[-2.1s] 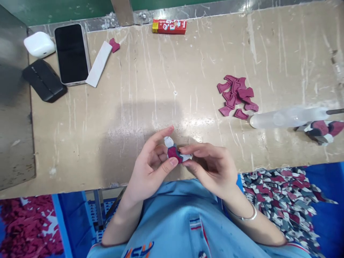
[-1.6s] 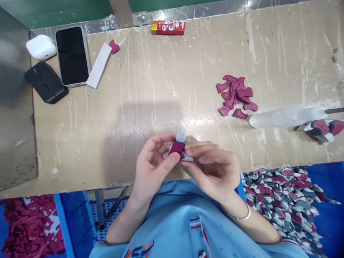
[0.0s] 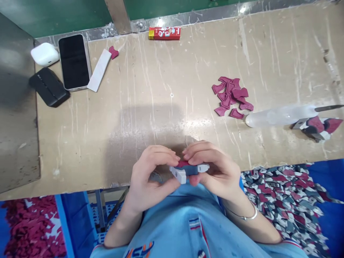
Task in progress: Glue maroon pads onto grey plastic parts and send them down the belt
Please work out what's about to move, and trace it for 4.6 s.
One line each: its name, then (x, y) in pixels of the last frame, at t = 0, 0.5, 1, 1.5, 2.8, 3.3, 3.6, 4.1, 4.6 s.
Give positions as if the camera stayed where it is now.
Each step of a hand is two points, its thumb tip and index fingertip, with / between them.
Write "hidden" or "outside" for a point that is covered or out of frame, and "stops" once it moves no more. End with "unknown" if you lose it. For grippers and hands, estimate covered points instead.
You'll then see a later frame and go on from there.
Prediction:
grey plastic part with maroon pad: (187, 170) (190, 177) (187, 180) (185, 181) (133, 158) (103, 153) (99, 150) (93, 146) (118, 174)
grey plastic part: hidden hidden hidden hidden (124, 25) (124, 25) (138, 18) (169, 3) (146, 109)
left hand: (186, 174)/(180, 167) (197, 188)/(181, 179) (198, 192)/(175, 183) (193, 190)/(169, 191) (128, 157)/(107, 175) (108, 153)/(97, 160) unknown
right hand: (185, 181)/(185, 168) (192, 190)/(189, 175) (183, 193)/(184, 179) (182, 194)/(184, 179) (166, 81)/(161, 77) (109, 4)/(113, 1) unknown

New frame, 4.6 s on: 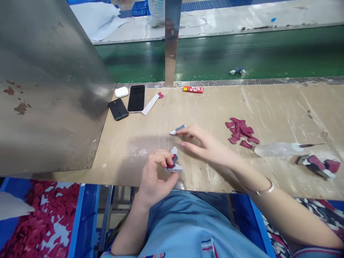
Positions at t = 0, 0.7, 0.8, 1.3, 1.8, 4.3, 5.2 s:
grey plastic part with maroon pad: (174, 161) (214, 171) (224, 168) (307, 169) (310, 171) stops
grey plastic part: (178, 130) (182, 129) (182, 129) (180, 127) (189, 133) (194, 159) (195, 161)
translucent glue bottle: (278, 150) (278, 150) (278, 150) (278, 150) (278, 150) (253, 172) (272, 156)
left hand: (173, 168)/(167, 170) (204, 178)/(205, 160) (195, 168)/(198, 150) (180, 133)/(175, 123) (191, 141)/(187, 132) (201, 169)/(191, 160) (196, 170)/(194, 157)
right hand: (179, 143)/(173, 136) (222, 174)/(221, 165) (227, 171)/(227, 164) (310, 175)/(308, 172) (330, 162)/(277, 165) (244, 173)/(225, 160) (264, 158)/(232, 154)

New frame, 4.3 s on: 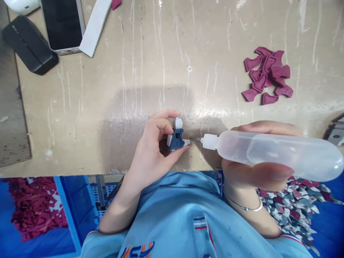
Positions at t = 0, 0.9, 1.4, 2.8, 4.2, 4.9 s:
grey plastic part: (176, 138) (178, 140) (192, 136) (192, 141) (197, 136) (198, 140)
translucent glue bottle: (274, 152) (319, 122) outside stops
maroon pad: hidden hidden hidden (200, 144) (196, 145) (194, 148)
left hand: (188, 146)/(172, 137) (182, 147)/(177, 132) (185, 143)/(186, 123) (192, 148)/(197, 122) (198, 146)/(180, 125) (221, 160)/(186, 140)
right hand: (272, 169)/(228, 133) (343, 135)/(243, 123) (339, 98)/(286, 95) (208, 151)/(210, 137) (193, 141)/(188, 131) (195, 144)/(193, 139)

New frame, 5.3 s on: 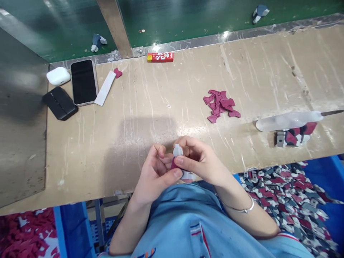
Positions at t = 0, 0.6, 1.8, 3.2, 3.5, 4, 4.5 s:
grey plastic part: (179, 159) (177, 163) (179, 159) hidden (278, 143) stops
grey plastic part: (261, 13) (261, 13) (261, 13) (170, 66) (191, 159) (190, 157) (173, 158)
translucent glue bottle: (288, 120) (288, 120) (288, 120) (288, 120) (279, 120) (243, 135) (223, 145)
maroon pad: (175, 163) (174, 168) (182, 164) hidden hidden (280, 145) (280, 145)
left hand: (185, 170)/(162, 161) (194, 177)/(165, 161) (182, 156)/(162, 157) (170, 77)/(167, 72) (166, 155)/(166, 137) (175, 162)/(182, 148) (182, 160)/(171, 146)
right hand: (170, 161)/(178, 159) (166, 165)/(179, 158) (184, 160)/(188, 153) (342, 115)/(266, 113) (325, 103)/(283, 116) (277, 122)/(229, 131) (206, 152)/(205, 140)

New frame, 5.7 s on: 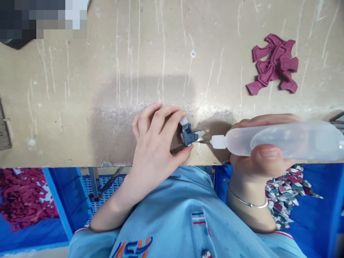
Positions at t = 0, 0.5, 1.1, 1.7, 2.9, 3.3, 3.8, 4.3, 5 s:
translucent glue bottle: (282, 141) (279, 140) (275, 137) outside outside stops
maroon pad: hidden hidden hidden hidden (208, 147) (198, 143) (197, 140) (194, 139) (194, 139)
left hand: (184, 143)/(184, 116) (184, 142)/(184, 116) (183, 142)/(184, 116) (180, 136)/(174, 103) (190, 155)/(203, 109) (188, 154)/(206, 113) (188, 152)/(205, 117) (210, 146)/(197, 111) (216, 148)/(201, 110)

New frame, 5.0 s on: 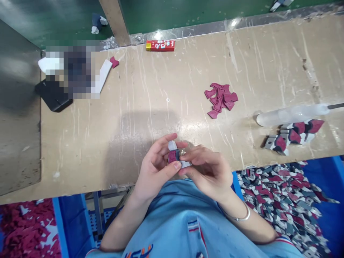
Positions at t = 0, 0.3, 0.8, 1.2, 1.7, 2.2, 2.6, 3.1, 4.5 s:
grey plastic part: (175, 155) (182, 150) (189, 155) (187, 152) (187, 155) (188, 167) (192, 174) (196, 180) (303, 149)
grey plastic part: (281, 3) (281, 3) (281, 3) (281, 3) (281, 3) (281, 3) (281, 3) (281, 3) outside
maroon pad: (172, 156) (179, 152) (182, 156) (185, 158) (184, 155) (185, 161) (186, 168) hidden (308, 149)
left hand: (184, 160)/(177, 136) (184, 157)/(174, 147) (188, 163)/(162, 146) (180, 156)/(157, 155) (188, 171)/(176, 152) (186, 174)/(180, 163) (195, 178)/(188, 173) (206, 186)/(196, 179) (173, 10)/(153, 4)
right hand: (179, 166)/(189, 167) (185, 163)/(197, 162) (183, 160)/(203, 143) (184, 160)/(199, 145) (189, 148)/(192, 145) (189, 179)/(189, 163) (198, 193)/(195, 174) (205, 210)/(207, 181) (264, 164)/(256, 167)

